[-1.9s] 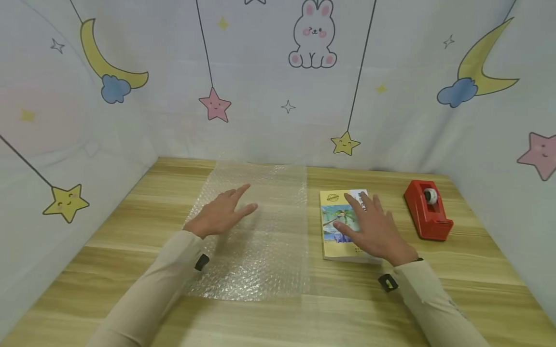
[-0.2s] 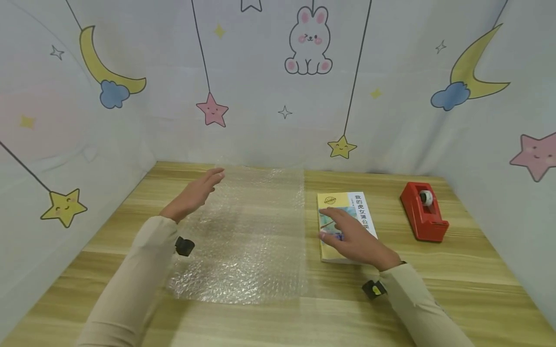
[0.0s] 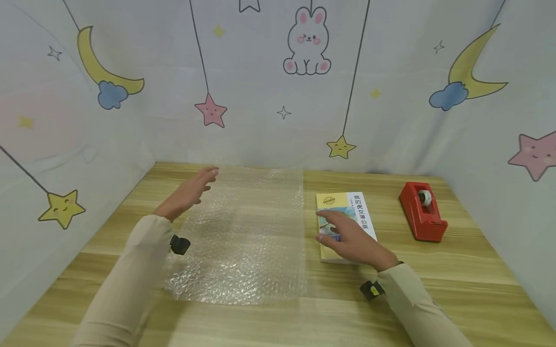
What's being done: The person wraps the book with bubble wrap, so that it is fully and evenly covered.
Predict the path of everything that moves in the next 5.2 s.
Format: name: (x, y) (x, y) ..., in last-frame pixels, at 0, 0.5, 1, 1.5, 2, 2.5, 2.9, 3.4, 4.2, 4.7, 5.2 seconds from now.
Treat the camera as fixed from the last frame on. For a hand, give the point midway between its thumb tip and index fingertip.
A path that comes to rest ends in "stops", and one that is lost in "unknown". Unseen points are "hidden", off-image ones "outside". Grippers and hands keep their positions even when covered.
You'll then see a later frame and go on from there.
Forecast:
left hand: (215, 169) (199, 168) (195, 177) (195, 188) (199, 196) (196, 204) (195, 209) (193, 208) (193, 213) (191, 216) (190, 217)
right hand: (310, 223) (307, 229) (304, 232) (298, 236) (293, 240) (295, 241) (299, 237) (298, 230) (303, 230) (306, 227) (307, 228)

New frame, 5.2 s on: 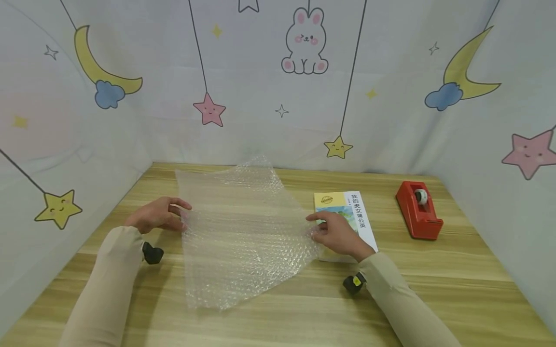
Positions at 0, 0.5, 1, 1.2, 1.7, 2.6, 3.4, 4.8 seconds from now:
left hand: (188, 217) (188, 217) (186, 207) (182, 204) (181, 193) (238, 185) (274, 186) (314, 191)
right hand: (305, 227) (304, 226) (304, 225) (306, 224) (311, 222) (323, 223) (337, 229) (359, 242)

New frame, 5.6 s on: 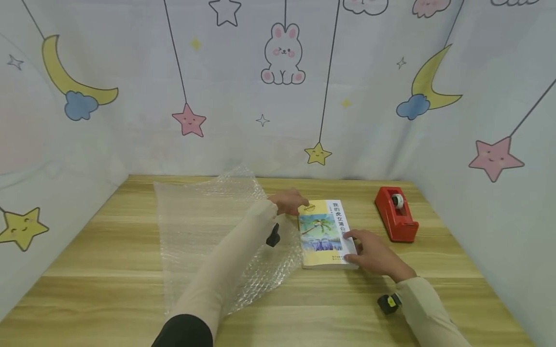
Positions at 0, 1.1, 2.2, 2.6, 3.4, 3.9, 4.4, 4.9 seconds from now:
yellow and white paperback book: (326, 232) (328, 232) (333, 225) (334, 216) (325, 209) (314, 209) (303, 209) (293, 210)
left hand: (302, 207) (303, 197) (309, 194) (309, 186) (299, 182) (288, 184) (278, 183) (269, 184)
right hand: (338, 247) (339, 250) (342, 242) (346, 228) (338, 219) (326, 220) (315, 219) (306, 219)

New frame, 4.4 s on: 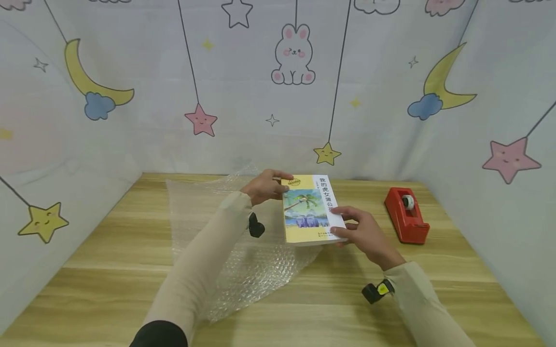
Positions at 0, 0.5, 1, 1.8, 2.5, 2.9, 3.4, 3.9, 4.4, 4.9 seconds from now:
yellow and white paperback book: (312, 208) (301, 209) (290, 209) (270, 211) (255, 215) (246, 215) (240, 216) (236, 221) stops
left hand: (287, 183) (278, 183) (268, 184) (248, 186) (235, 189) (229, 191) (223, 195) (220, 200) stops
right hand: (324, 218) (315, 218) (303, 219) (284, 224) (270, 228) (260, 231) (254, 232) (250, 237) stops

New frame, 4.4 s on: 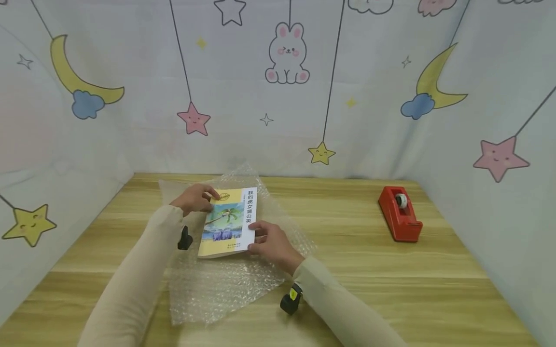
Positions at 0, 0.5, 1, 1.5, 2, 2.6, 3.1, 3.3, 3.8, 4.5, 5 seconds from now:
right hand: (245, 237) (245, 239) (245, 239) (248, 239) (248, 239) (246, 242) (245, 237) (238, 246) (225, 292) (222, 306) (224, 301)

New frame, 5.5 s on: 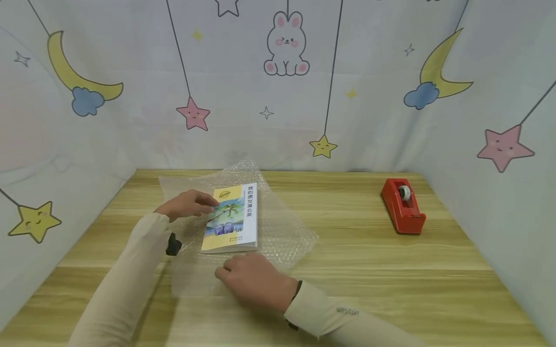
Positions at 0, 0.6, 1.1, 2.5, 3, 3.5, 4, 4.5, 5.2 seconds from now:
clear bubble wrap sheet: (227, 232) (229, 226) (229, 225) stops
left hand: (213, 207) (211, 210) (211, 212) (207, 197) (210, 212) (211, 216) (215, 219) (216, 220) (223, 189)
right hand: (224, 275) (229, 247) (238, 254) (247, 219) (250, 228) (250, 228) (249, 228) (240, 235) (241, 237)

